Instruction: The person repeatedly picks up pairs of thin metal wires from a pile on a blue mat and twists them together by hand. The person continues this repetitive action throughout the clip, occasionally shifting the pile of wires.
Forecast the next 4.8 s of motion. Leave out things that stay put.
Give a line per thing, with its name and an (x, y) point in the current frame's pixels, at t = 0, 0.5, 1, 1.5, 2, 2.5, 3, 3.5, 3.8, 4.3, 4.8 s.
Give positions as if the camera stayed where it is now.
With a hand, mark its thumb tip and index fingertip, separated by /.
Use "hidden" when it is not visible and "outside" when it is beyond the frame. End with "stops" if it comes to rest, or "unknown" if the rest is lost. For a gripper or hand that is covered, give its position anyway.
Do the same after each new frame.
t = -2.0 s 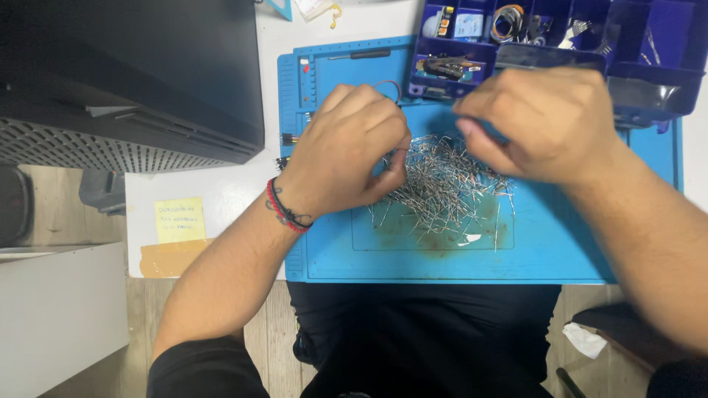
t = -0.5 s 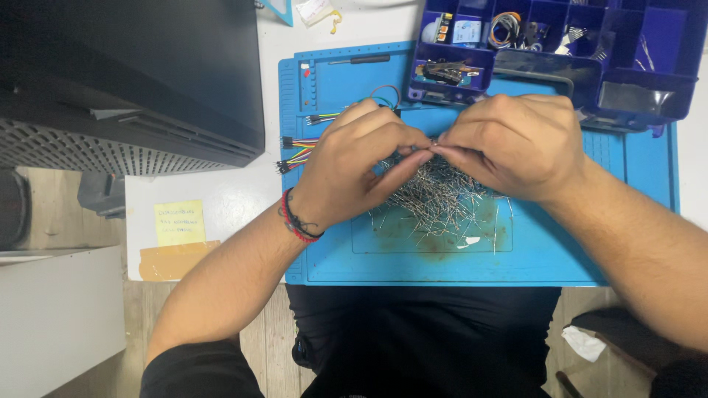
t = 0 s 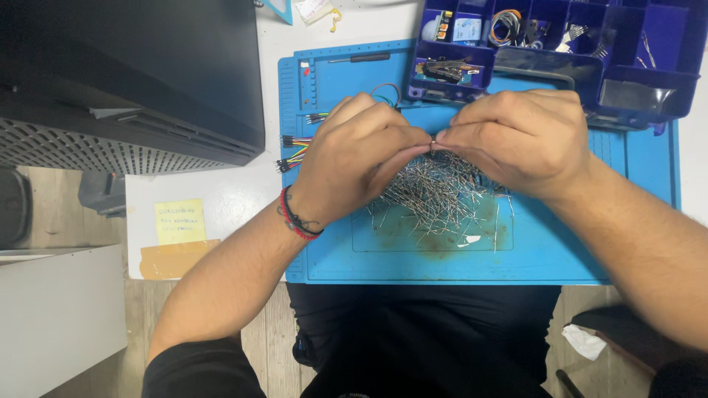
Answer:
left hand: (424, 146)/(427, 143) (423, 143)/(425, 141) (423, 146)/(428, 142) (422, 146)/(424, 146) (427, 148)/(426, 142) (420, 144)/(420, 140) (418, 139)/(420, 138) (423, 144)/(425, 144) (423, 141)/(420, 142) (423, 135)/(418, 114) (403, 126)/(416, 112)
right hand: (435, 136)/(445, 134) (430, 148)/(445, 132) (434, 140)/(440, 134) (439, 149)/(437, 147) (434, 150)/(441, 142) (437, 136)/(465, 140) (438, 139)/(446, 120) (444, 143)/(443, 137) (445, 139)/(446, 132) outside outside/(612, 14)

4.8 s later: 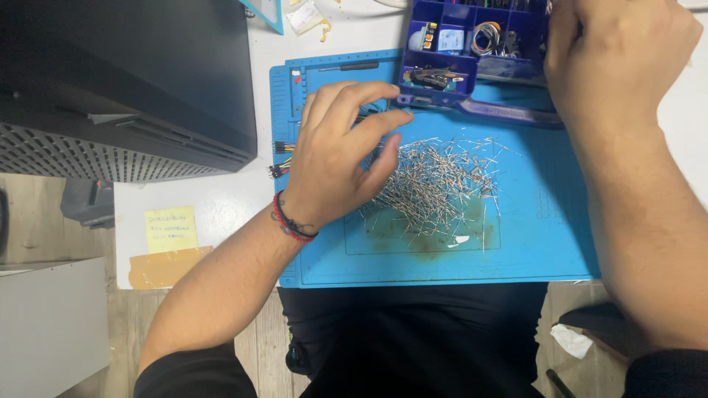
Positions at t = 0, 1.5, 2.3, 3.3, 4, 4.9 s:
thin silver wire: hidden (409, 140) (417, 143) (417, 148) stops
left hand: (393, 132)/(405, 118) (400, 136)/(396, 139) (405, 144)/(405, 145) (407, 152)/(414, 149) stops
right hand: outside/(583, 27) (430, 127)/(431, 116) (436, 130)/(428, 143) (421, 146)/(427, 142) (426, 160)/(435, 151) (421, 145)/(429, 140)

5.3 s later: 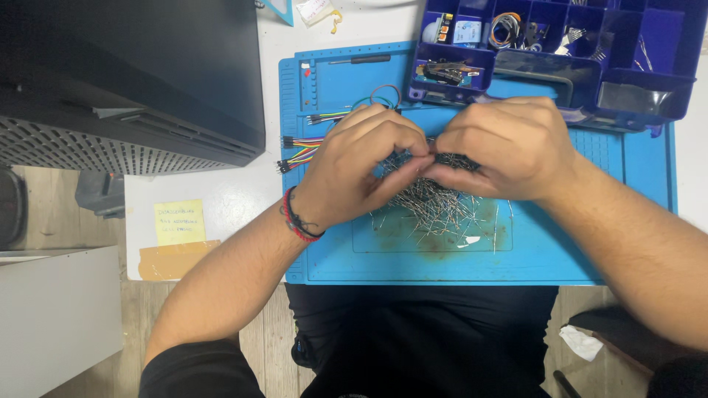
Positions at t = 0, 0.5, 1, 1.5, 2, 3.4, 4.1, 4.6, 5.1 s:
left hand: (432, 157)/(421, 156) (431, 154)/(421, 154) (427, 152)/(424, 152) (428, 151)/(429, 147) (425, 149)/(422, 150) (415, 138)/(425, 153) (425, 144)/(422, 147) (433, 148)/(428, 124) (382, 130)/(409, 115)
right hand: (418, 170)/(439, 145) (424, 167)/(441, 147) (433, 158)/(441, 145) (437, 152)/(438, 142) (440, 146)/(440, 141) (432, 156)/(443, 150) (437, 157)/(447, 154) outside/(592, 8) outside/(606, 22)

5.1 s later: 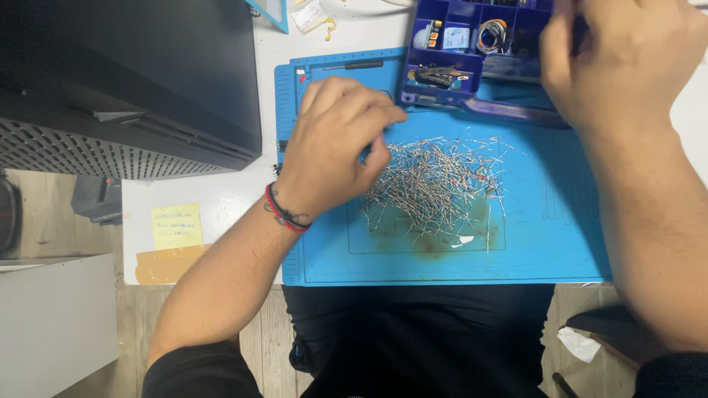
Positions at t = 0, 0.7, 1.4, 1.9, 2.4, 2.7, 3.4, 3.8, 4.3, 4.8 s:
left hand: (375, 133)/(400, 119) (377, 131)/(397, 139) (407, 142)/(406, 144) (416, 144)/(412, 145) (411, 145)/(410, 146) (422, 156)/(418, 144) (427, 165)/(413, 150) (421, 153)/(414, 150) (414, 147)/(413, 145) (419, 154)/(419, 151)
right hand: outside/(588, 29) (470, 81)/(463, 81) (422, 162)/(440, 126) (421, 166)/(434, 138) (421, 144)/(431, 141) (431, 137)/(436, 138) (435, 140)/(445, 152) (431, 136)/(434, 143) (418, 147)/(434, 137) (427, 148)/(434, 143)

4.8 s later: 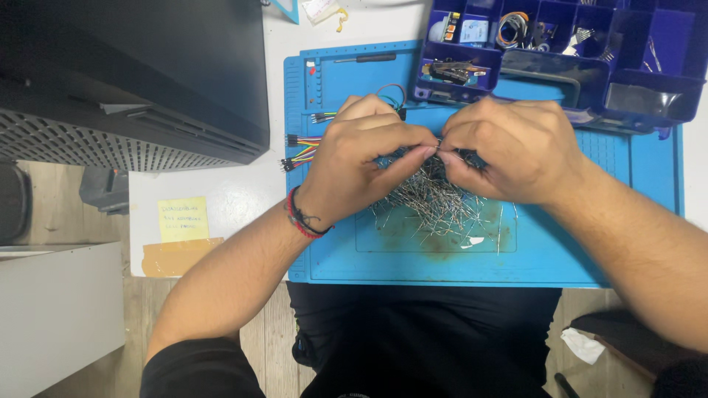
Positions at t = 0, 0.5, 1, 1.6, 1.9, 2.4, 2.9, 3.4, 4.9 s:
right hand: (441, 145)/(448, 140) (444, 142)/(446, 144) (439, 144)/(447, 142) (441, 145)/(452, 143) (442, 147)/(459, 136) (446, 145)/(449, 142) (451, 147)/(456, 140) (457, 134)/(462, 136) (460, 134)/(464, 136)

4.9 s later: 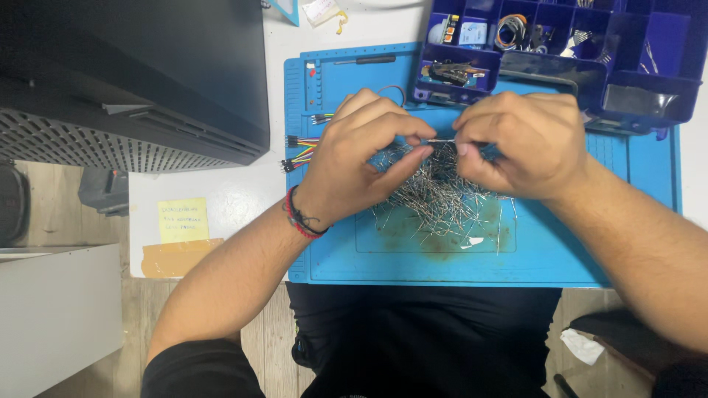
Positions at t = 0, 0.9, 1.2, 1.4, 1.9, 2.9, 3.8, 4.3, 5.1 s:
thin silver wire: (440, 140) (440, 142) (438, 148) (438, 149) (436, 154) (438, 149) (441, 149) (437, 141) (438, 147)
left hand: (433, 148)/(432, 139) (428, 143)/(421, 146) (429, 146)/(424, 149) (430, 152)/(425, 153) (429, 150)/(425, 155) (432, 149)/(428, 151) (435, 148)/(430, 147) stops
right hand: (460, 134)/(464, 137) (445, 149)/(458, 134) (444, 148)/(452, 143) (443, 144)/(453, 139) (433, 163)/(451, 144) (440, 150)/(451, 142) (450, 142)/(452, 144) (446, 138)/(447, 134) (445, 143)/(449, 142)

